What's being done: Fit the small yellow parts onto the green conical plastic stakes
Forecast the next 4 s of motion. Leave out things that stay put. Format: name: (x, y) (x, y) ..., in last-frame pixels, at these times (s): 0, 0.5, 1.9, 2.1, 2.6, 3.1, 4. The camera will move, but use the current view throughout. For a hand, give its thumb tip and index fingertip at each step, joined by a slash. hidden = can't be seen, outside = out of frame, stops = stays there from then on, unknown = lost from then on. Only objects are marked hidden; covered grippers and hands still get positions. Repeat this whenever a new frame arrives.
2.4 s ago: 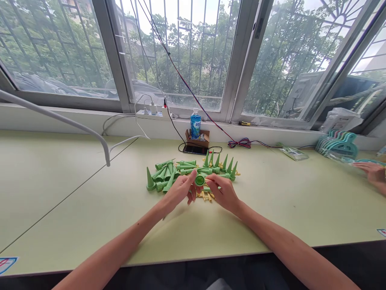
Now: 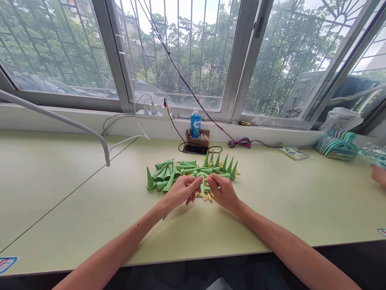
green conical plastic stake: (203, 186) (205, 180) (204, 177) (206, 174) (202, 178) (205, 190) (205, 176)
left hand: (204, 179)/(198, 194) (207, 189)/(201, 185) (205, 188)/(204, 184) (204, 180)/(202, 178) (200, 172)/(201, 191) (207, 187)/(201, 185) (200, 171)/(204, 195)

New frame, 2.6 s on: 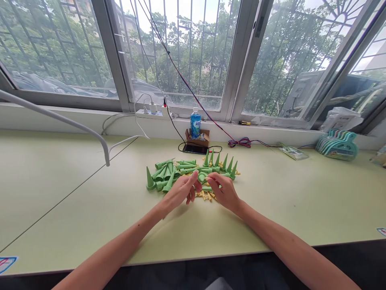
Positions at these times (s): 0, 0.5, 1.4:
green conical plastic stake: (202, 178) (205, 189) (205, 175)
left hand: (200, 172)/(201, 191) (207, 187)/(201, 185) (199, 171)/(204, 195)

